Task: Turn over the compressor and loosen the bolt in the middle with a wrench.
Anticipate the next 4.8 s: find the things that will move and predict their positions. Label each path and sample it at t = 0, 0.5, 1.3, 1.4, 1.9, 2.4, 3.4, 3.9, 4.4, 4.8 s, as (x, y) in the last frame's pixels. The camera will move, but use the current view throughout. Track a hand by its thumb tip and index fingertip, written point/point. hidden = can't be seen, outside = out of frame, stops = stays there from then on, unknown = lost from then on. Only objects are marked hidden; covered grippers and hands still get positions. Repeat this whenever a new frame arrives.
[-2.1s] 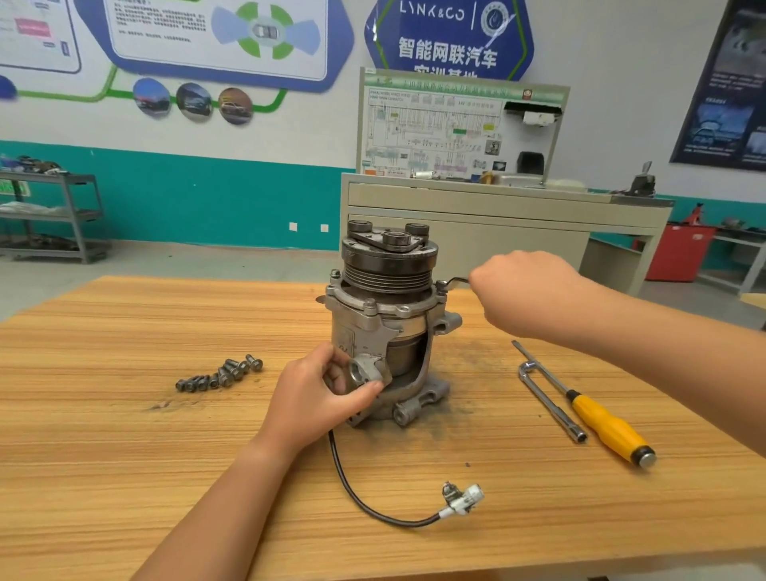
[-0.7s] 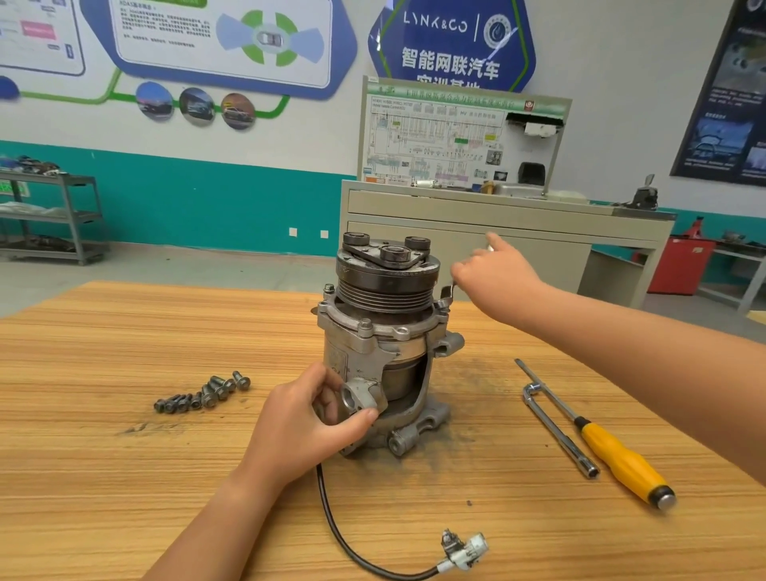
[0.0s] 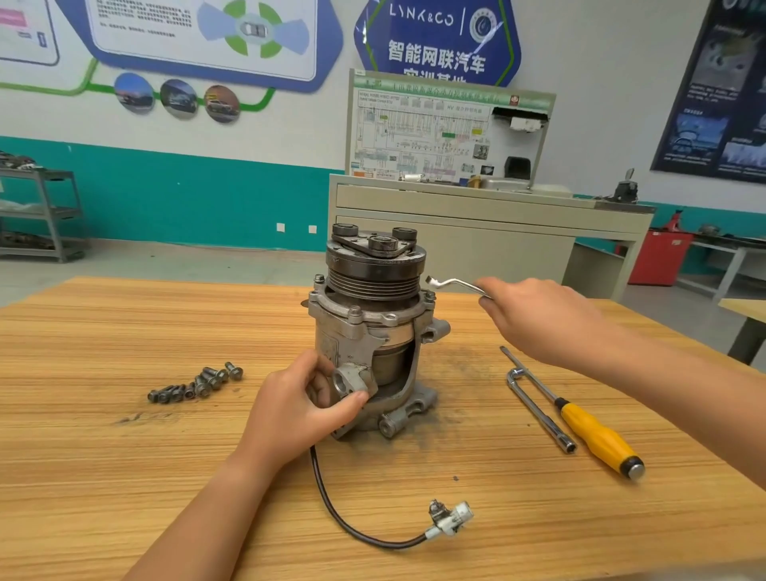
offset ring wrench: (503, 300) (514, 307) (452, 264) (479, 252) (506, 308) (492, 293) (490, 241) (504, 299) (496, 301) (484, 269)
right hand: (476, 292)/(472, 285) (477, 305)/(477, 313) (447, 263)/(435, 248) (468, 245)/(462, 238) (486, 309)/(471, 303) (470, 302)/(477, 309) (474, 241)/(480, 246) (491, 303)/(477, 306) (475, 304)/(462, 279) (481, 272)/(463, 264)

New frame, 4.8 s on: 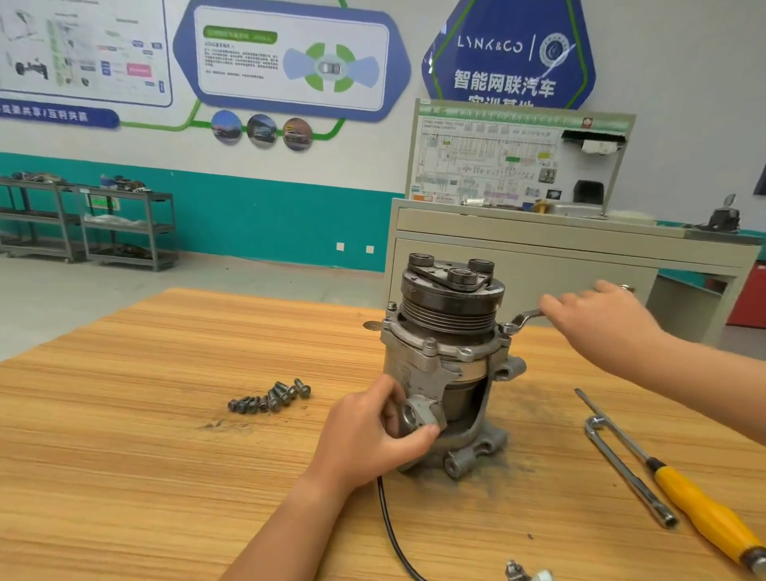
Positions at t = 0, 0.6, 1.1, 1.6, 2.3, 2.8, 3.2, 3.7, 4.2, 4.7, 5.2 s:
offset ring wrench: (565, 307) (592, 318) (588, 345) (582, 334) (579, 329) (577, 333) (583, 316) (556, 296) (601, 351) (602, 339) (540, 301)
left hand: (436, 433)/(405, 412) (435, 436)/(402, 415) (439, 433)/(405, 414) (436, 430)/(406, 414) (430, 426)/(405, 413) (431, 426)/(405, 415) (432, 426)/(405, 415) (419, 413)/(400, 407) (413, 404)/(403, 410) (410, 400)/(402, 410) (413, 395)/(401, 409)
right hand: (562, 310)/(541, 301) (571, 311)/(574, 313) (581, 346)/(553, 326) (573, 336)/(559, 332) (573, 333)/(563, 339) (572, 341)/(561, 341) (573, 316)/(563, 318) (548, 290)/(546, 291) (578, 346)/(565, 336) (563, 340)/(554, 332) (550, 305)/(530, 303)

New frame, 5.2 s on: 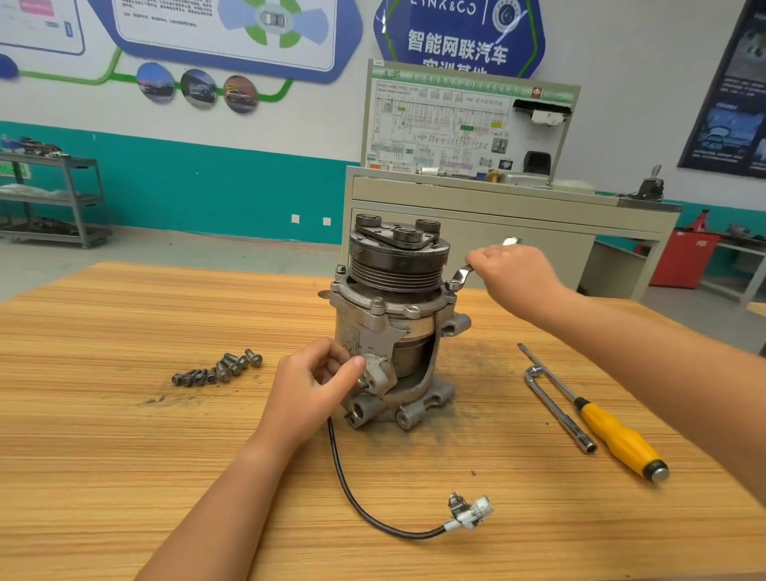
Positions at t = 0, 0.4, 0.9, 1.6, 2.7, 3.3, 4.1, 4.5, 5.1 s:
offset ring wrench: (485, 260) (510, 216) (528, 295) (516, 274) (538, 304) (510, 260) (536, 294) (538, 300) (537, 273)
left hand: (363, 353)/(352, 367) (358, 355)/(352, 368) (354, 355)/(350, 370) (357, 355)/(352, 369) (371, 372)/(359, 374) (375, 379)/(357, 371) (440, 393)/(395, 386) (439, 407)/(397, 390) (440, 417)/(426, 387)
right hand: (494, 263)/(476, 262) (496, 217)/(495, 205) (523, 293)/(506, 297) (520, 273)/(513, 285) (509, 297)/(489, 284) (507, 260)/(487, 257) (507, 278)/(496, 271) (506, 287)/(500, 288) (517, 268)/(506, 270)

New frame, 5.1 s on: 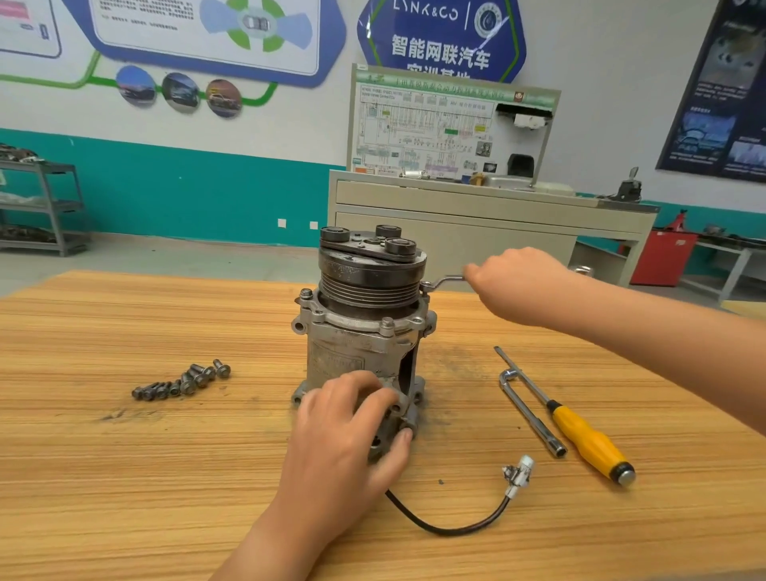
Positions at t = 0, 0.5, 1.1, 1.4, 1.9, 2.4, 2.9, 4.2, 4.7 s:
offset ring wrench: (505, 277) (456, 248) (504, 294) (505, 287) (438, 267) (495, 291) (512, 293) (511, 302) (496, 285)
left hand: (402, 427)/(390, 396) (395, 422)/(395, 392) (396, 420)/(391, 398) (400, 421)/(392, 400) (399, 417)/(394, 399) (401, 391)/(323, 319) (407, 386)/(329, 319) (387, 395)/(320, 315) (387, 394)/(321, 315)
right hand: (485, 272)/(475, 274) (449, 245)/(442, 240) (481, 286)/(464, 282) (467, 294)/(467, 280) (438, 265)/(430, 266) (469, 281)/(471, 290) (488, 286)/(481, 295) (478, 296)/(473, 305) (483, 291)/(474, 294)

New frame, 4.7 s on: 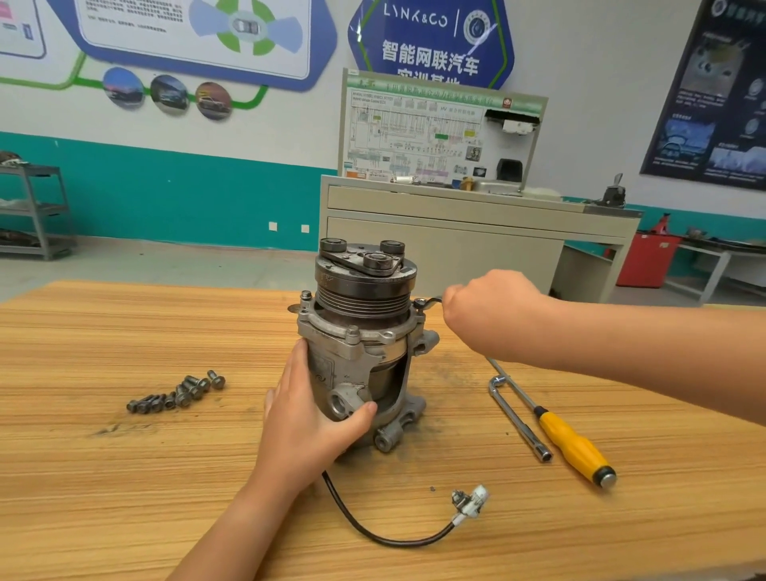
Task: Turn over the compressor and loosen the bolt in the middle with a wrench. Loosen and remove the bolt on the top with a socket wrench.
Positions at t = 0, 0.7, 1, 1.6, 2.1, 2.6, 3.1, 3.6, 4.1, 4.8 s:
offset ring wrench: (485, 303) (515, 302) (492, 411) (507, 429) stops
L-shaped socket wrench: (518, 420) (518, 420) (523, 420) (531, 419) (514, 353) (455, 236) (436, 230) (435, 226) (436, 227) (441, 231)
left hand: (381, 405)/(317, 327) (362, 398)/(312, 319) (358, 394)/(321, 315) (350, 392)/(318, 312) (342, 389)/(318, 311) (340, 387)/(310, 314) (306, 322)/(281, 286) (412, 176)/(425, 171) (448, 170)/(455, 161) (440, 167)/(443, 181)
right hand: (473, 304)/(464, 306) (494, 280)/(499, 252) (469, 379)/(471, 377) (490, 383)/(504, 393) (497, 337)/(497, 339) (438, 232)/(442, 222) (414, 234)/(408, 222) (412, 228)/(401, 226) (410, 215)/(405, 217) (418, 220)/(406, 221)

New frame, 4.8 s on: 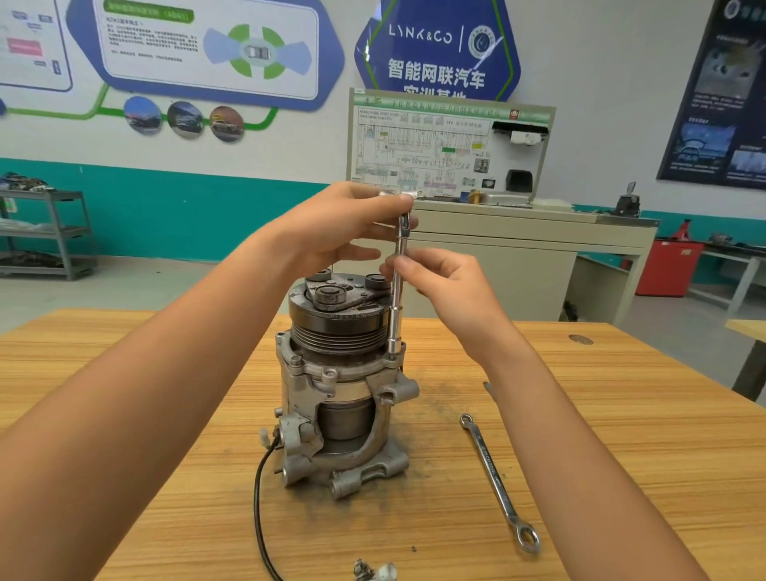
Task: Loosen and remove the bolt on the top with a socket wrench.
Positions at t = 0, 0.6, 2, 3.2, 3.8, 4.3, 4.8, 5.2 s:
L-shaped socket wrench: (399, 278) (396, 274) (395, 270) (399, 271) (395, 270) (461, 249) (462, 283) (421, 284)
small metal bolt: (393, 357) (392, 356) (393, 356) (393, 355) (392, 354) (395, 333) (399, 313) (176, 350)
left hand: (413, 199)/(418, 212) (401, 247)/(418, 238) (413, 246)/(423, 246) (406, 252)/(415, 257) (412, 248)/(399, 248) (405, 319)/(410, 314) (405, 301)/(418, 295) (176, 349)/(180, 335)
right hand: (392, 255)/(378, 257) (386, 273)/(369, 270) (384, 279)/(383, 277) (388, 274)/(383, 271) (382, 263)/(374, 263) (448, 245)/(445, 250) (449, 276)/(450, 281) (407, 278)/(406, 278)

